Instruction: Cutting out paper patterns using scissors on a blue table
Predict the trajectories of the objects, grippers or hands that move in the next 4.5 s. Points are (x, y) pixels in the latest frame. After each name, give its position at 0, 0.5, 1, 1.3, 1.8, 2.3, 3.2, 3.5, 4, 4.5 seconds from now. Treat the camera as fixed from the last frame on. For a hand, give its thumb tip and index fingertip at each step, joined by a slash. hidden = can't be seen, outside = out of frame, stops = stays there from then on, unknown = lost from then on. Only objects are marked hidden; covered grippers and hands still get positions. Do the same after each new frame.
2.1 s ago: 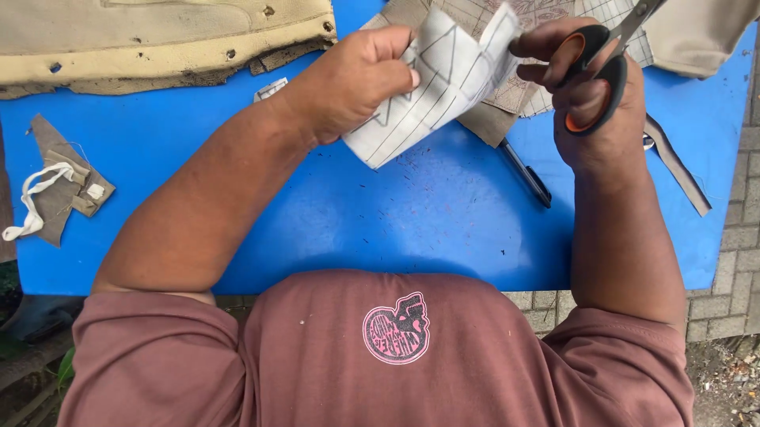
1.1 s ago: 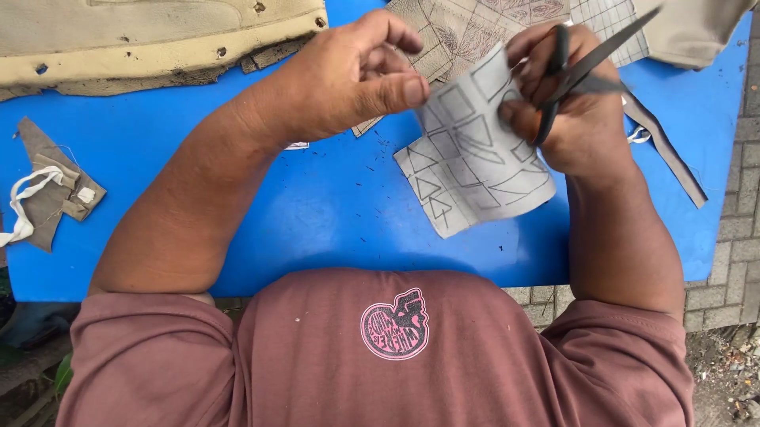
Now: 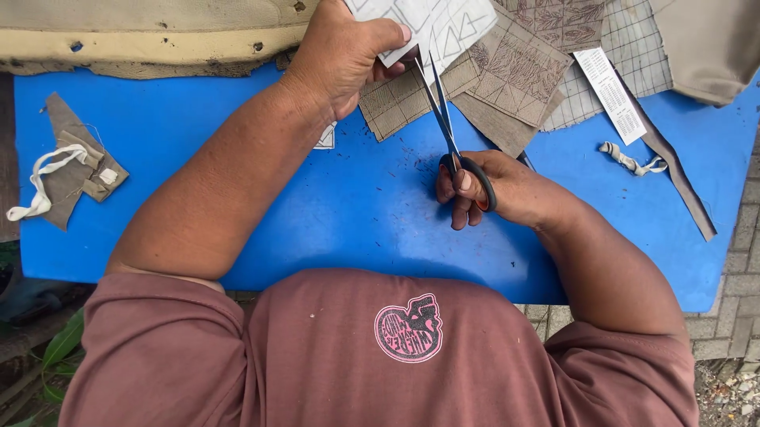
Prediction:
black and orange scissors: (452, 145) (464, 133) (462, 133) (462, 133) (463, 138) (467, 136) (474, 129) (476, 133) (481, 149) (481, 135)
white and grey sheet with drawn shapes: (433, 26) (440, 43) (439, 55) (438, 59) (475, 69) (489, 77) (489, 80) (490, 84) (491, 87) (501, 92)
left hand: (409, 32)/(399, 9) (436, 74)/(432, 49) (438, 86)/(435, 63) (446, 103)/(442, 56) (447, 117)/(446, 96) (454, 127)/(461, 99) (458, 63)/(455, 66) (463, 82)/(473, 71) (439, 45)/(434, 60) (452, 65)/(425, 79)
right hand: (455, 180)/(445, 195) (468, 172)/(457, 184) (467, 177)/(469, 189) (467, 182)/(465, 194) (468, 184)/(459, 204) (466, 182)/(457, 204) (478, 174)/(465, 199) (480, 179)/(468, 180) (471, 180)/(469, 187) (471, 178)/(479, 186)

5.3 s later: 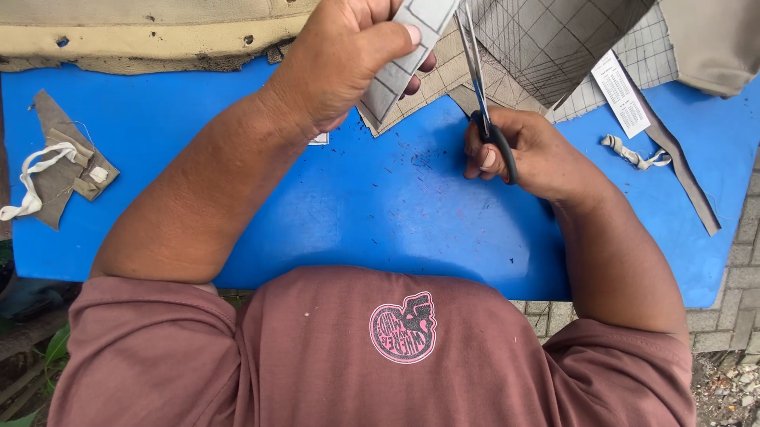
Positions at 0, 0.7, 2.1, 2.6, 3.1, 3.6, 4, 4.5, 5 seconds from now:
black and orange scissors: (483, 109) (467, 119) (457, 143) (462, 124) (428, 137) (460, 125) (453, 126) (442, 142) (428, 152)
white strip with drawn squares: (407, 53) (436, 57) (370, 89) (370, 114) (321, 131) (336, 135) (317, 105) (289, 61) (367, 106)
left hand: (417, 40)/(436, 32) (435, 68)/(429, 71) (367, 105)/(408, 86) (414, 137)/(414, 102) (454, 145)/(454, 145) (356, 143)/(344, 128) (332, 129)/(329, 132) (281, 67)/(286, 77) (372, 102)/(361, 30)
right hand: (478, 155)/(477, 156) (461, 169)/(474, 168) (455, 210)/(454, 184) (447, 187)/(452, 164) (429, 207)/(436, 158) (450, 173)/(455, 164) (447, 179)/(456, 167) (440, 199)/(452, 180) (434, 203)/(457, 187)

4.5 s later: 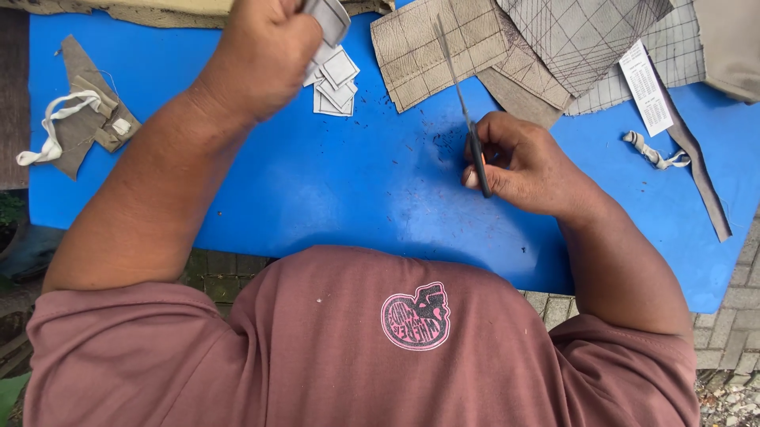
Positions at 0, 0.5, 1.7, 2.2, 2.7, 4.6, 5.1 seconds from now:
black and orange scissors: (468, 121) (452, 132) (464, 120) (452, 137) (449, 138) (514, 96) (484, 129)
white and grey sheet with drawn shapes: (582, 38) (582, 38) (582, 38) (582, 38) (582, 38) (582, 38) (545, 28)
white strip with drawn squares: (327, 21) (403, 71) (412, 65) (409, 71) (403, 84) hidden hidden
left hand: (315, 30)/(320, 40) (404, 72)/outside (406, 95)/(408, 76) (413, 90)/(413, 89) (423, 103)/(414, 109) (405, 40)/(413, 14) unknown
right hand: (462, 178)/(473, 162) (453, 184)/(477, 170) (474, 165)/(470, 166) (452, 190)/(472, 176) (449, 186)/(461, 182) (524, 148)/(502, 153) (489, 181)/(487, 183)

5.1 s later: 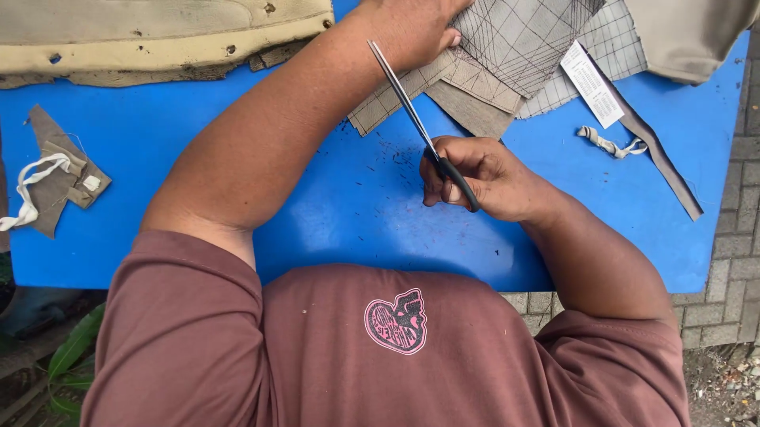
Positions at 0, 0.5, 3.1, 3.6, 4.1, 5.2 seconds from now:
black and orange scissors: (430, 145) (416, 182) (505, 68) (471, 95) (430, 116) (426, 111)
white and grey sheet with drawn shapes: (466, 40) (438, 39) hidden hidden (327, 6) (390, 31)
right hand: (440, 194)/(443, 194) (430, 227)/(429, 217) (509, 114)/(479, 122) (469, 152)/(459, 150) (443, 157)/(436, 170) (436, 166)/(431, 163)

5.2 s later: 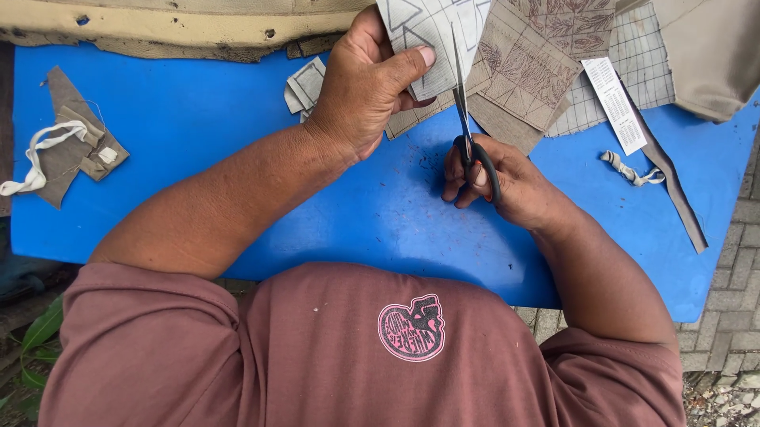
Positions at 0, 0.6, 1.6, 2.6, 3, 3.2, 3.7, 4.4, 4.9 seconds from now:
black and orange scissors: (464, 122) (462, 127) (461, 133) (471, 133) (470, 125) (467, 132) (473, 132) stops
white and grey sheet with drawn shapes: (439, 38) (437, 41) (437, 61) (441, 72) (447, 67) (444, 71) (450, 74) (460, 77) (465, 77)
left hand: (432, 52)/(421, 22) (433, 58)/(421, 11) (434, 57)/(424, 1) (450, 86)/(440, 28) (448, 73)/(448, 71) (439, 54)/(450, 41) (450, 68)/(460, 66) (456, 76)/(458, 71) (448, 78)/(457, 71)
right hand: (471, 178)/(460, 174) (465, 175)/(454, 178) (467, 183)/(460, 178) (472, 178)/(467, 177) (468, 175)/(464, 172) (467, 175)/(461, 176) (474, 178)/(466, 178) (485, 170)/(465, 172) (476, 175)/(473, 176)

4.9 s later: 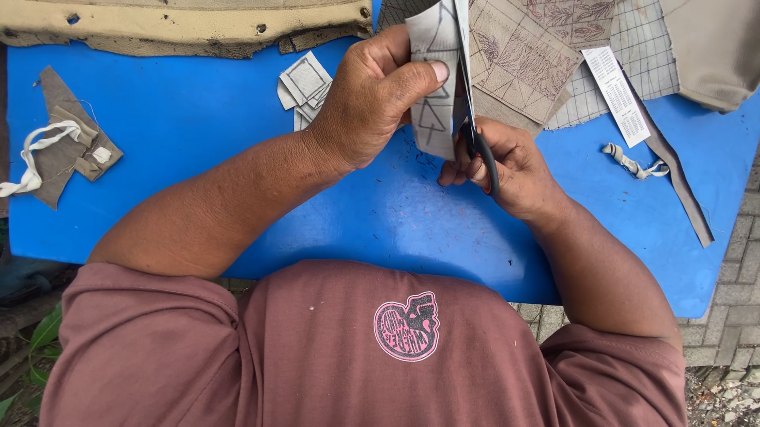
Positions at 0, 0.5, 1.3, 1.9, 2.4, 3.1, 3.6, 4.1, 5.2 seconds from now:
black and orange scissors: (471, 122) (475, 116) (472, 120) (482, 112) (482, 109) (465, 123) (464, 127) (459, 137) (494, 125)
white and grey sheet with drawn shapes: (457, 69) (446, 100) (451, 33) (489, 78) stops
white strip with drawn triangles: (432, 89) (429, 50) (437, 67) (424, 45) (426, 45) (436, 53) (429, 60) (427, 89) (324, 121)
left hand: (439, 70)/(449, 63) (434, 62)/(431, 72) (443, 88)/(438, 109) (430, 46)/(435, 8) (427, 62)/outside (437, 68)/(441, 1) (437, 83)/(457, 5) (431, 112)/(471, 58) unknown
right hand: (471, 170)/(468, 171) (487, 176)/(481, 178) (479, 174)/(490, 180) (487, 162)/(476, 165) (482, 152)/(477, 160) (466, 174)/(474, 171) (464, 175)/(466, 178) (467, 194)/(469, 195) (504, 178)/(482, 180)

